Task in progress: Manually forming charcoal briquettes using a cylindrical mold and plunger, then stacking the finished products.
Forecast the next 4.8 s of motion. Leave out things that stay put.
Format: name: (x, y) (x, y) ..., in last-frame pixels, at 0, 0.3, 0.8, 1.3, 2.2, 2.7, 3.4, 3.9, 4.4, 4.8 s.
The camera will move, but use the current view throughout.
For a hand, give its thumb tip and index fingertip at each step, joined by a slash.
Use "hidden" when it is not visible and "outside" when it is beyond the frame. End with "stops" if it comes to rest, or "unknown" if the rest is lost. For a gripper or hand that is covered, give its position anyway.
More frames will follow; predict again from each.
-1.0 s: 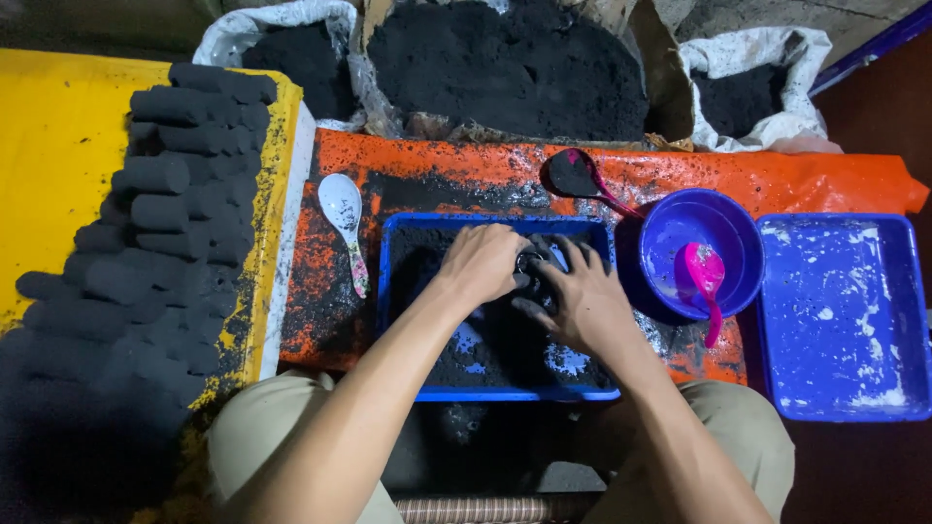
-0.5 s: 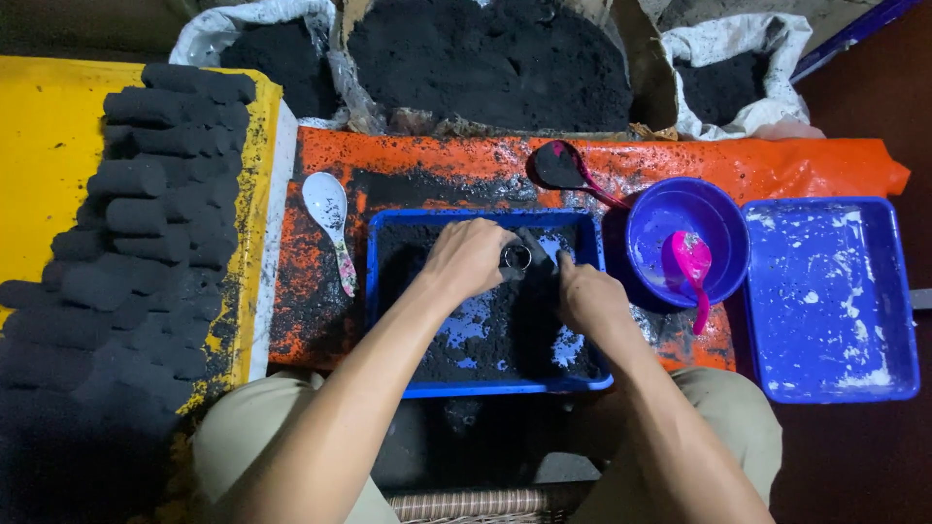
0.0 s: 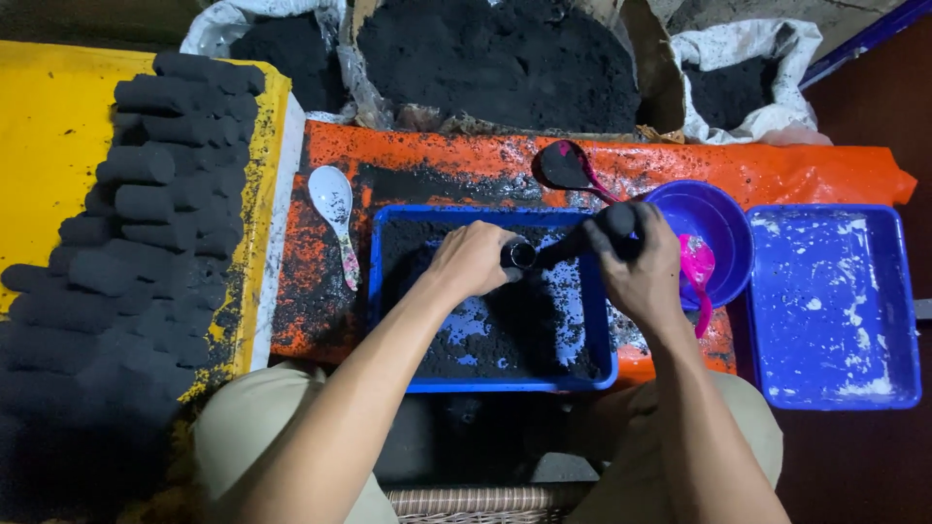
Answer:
black plunger rod with rounded handle: (590, 236) (594, 231) (612, 220) (603, 229) (603, 221) (571, 235) (553, 234) (544, 246) stops
cylindrical metal mold: (517, 256) (514, 261) (520, 260) (544, 266) (510, 258) (518, 269) (517, 269) (517, 274) hidden hidden
left hand: (509, 274)/(514, 243) (499, 273)/(510, 242) (509, 285)/(515, 235) (543, 266)/(564, 208) (508, 286)/(502, 216) (528, 278)/(527, 250) (527, 271)/(531, 252) (530, 268)/(529, 269) (537, 266)/(536, 267) (484, 273)/(483, 273)
right hand: (588, 230)/(613, 218) (614, 214)/(632, 211) (648, 199)/(654, 208) (601, 210)/(609, 219) (651, 194)/(650, 198) (562, 232)/(584, 205) (524, 229)/(532, 230) (533, 218)/(540, 260) (522, 228)/(541, 262) (524, 221)/(541, 258)

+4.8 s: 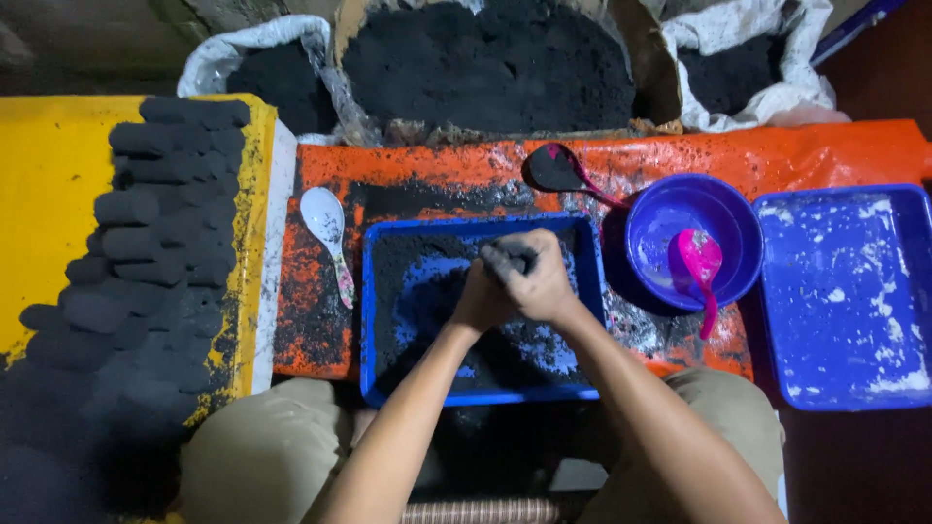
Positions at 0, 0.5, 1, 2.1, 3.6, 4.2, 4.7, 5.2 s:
left hand: (476, 288)/(476, 287) (467, 297)/(466, 296) (468, 306)/(466, 306) (523, 291)/(516, 293) (529, 285)/(516, 270) (478, 314)/(471, 302) (482, 320)/(474, 309) (478, 320)/(470, 310)
right hand: (487, 245)/(508, 280) (471, 269)/(481, 263) (478, 251)/(492, 281) (486, 242)/(503, 278) (493, 248)/(499, 259) (501, 236)/(503, 261) (490, 243)/(494, 270) (482, 245)/(491, 270)

